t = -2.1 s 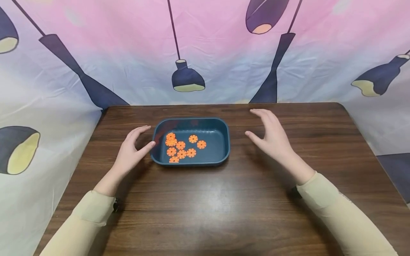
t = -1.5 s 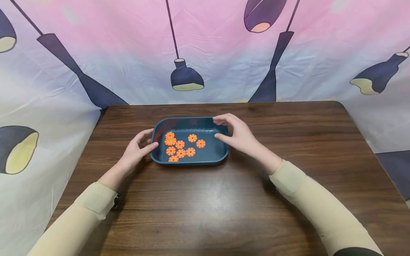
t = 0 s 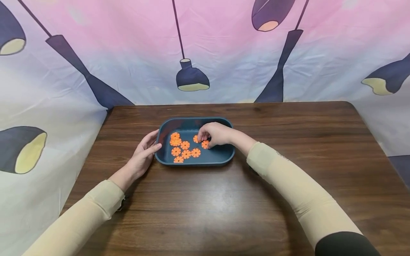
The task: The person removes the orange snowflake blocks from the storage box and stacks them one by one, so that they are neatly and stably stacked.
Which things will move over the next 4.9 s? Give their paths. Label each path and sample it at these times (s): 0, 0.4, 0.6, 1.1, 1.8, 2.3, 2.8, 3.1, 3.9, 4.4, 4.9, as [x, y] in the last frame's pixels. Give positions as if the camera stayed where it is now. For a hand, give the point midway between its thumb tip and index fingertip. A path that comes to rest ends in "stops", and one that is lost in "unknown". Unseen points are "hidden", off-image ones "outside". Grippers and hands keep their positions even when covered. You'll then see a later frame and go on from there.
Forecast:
orange snowflake block: [206, 144] [206, 144] [205, 145] [206, 145] [212, 134] [238, 132] [249, 140] [250, 144] stops
right hand: [198, 145] [197, 146] [197, 146] [198, 147] [207, 131] [233, 128] [245, 138] [245, 141] [246, 142] [240, 129] [219, 125]

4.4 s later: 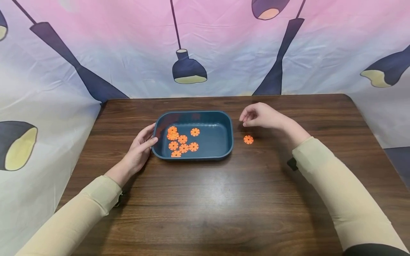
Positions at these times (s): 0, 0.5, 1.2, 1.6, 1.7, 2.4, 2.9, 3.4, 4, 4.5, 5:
orange snowflake block: [195, 132] [195, 132] [195, 132] [195, 132] [195, 132] [196, 135] [196, 137] [197, 138] [205, 129] [223, 128] [243, 130]
right hand: [238, 122] [217, 118] [194, 130] [189, 131] [188, 131] [188, 134] [188, 139] [190, 138] [199, 127] [219, 125] [240, 127]

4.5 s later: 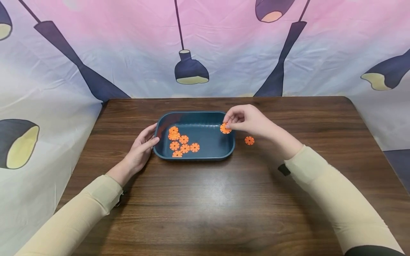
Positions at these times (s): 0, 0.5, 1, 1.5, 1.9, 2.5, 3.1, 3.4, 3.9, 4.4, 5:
orange snowflake block: [226, 129] [245, 131] [250, 137] [249, 139] stops
right hand: [221, 125] [241, 128] [247, 134] [245, 137] [246, 137] [244, 130] [228, 119] [215, 120] [198, 130] [191, 140] [190, 145]

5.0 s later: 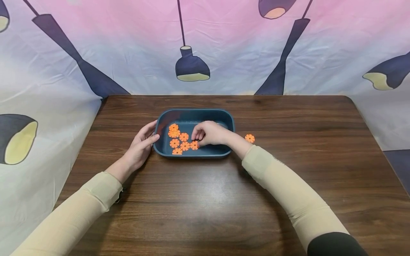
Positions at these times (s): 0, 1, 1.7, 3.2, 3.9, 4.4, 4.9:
orange snowflake block: [195, 145] [195, 145] [210, 131] [250, 136] [249, 139] stops
right hand: [190, 143] [190, 144] [206, 128] [246, 133] [246, 135] [245, 135] [237, 122]

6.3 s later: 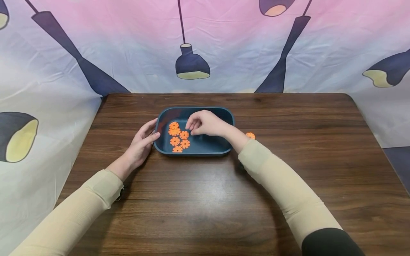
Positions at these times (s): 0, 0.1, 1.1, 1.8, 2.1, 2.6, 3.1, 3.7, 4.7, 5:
orange snowflake block: [185, 144] [185, 144] [185, 144] [185, 144] [186, 144] [192, 139] [207, 130] [233, 124] [251, 136] [250, 136]
right hand: [184, 132] [182, 134] [178, 144] [178, 145] [180, 144] [186, 137] [203, 126] [229, 120] [247, 132] [246, 132]

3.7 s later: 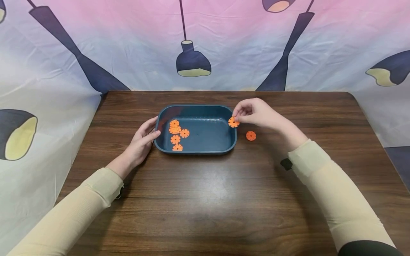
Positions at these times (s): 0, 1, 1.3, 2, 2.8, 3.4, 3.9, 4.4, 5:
orange snowflake block: [234, 122] [252, 134] stops
right hand: [230, 118] [248, 130] [247, 130] [245, 131] [235, 117] [206, 117] [190, 124] [181, 128] [178, 133]

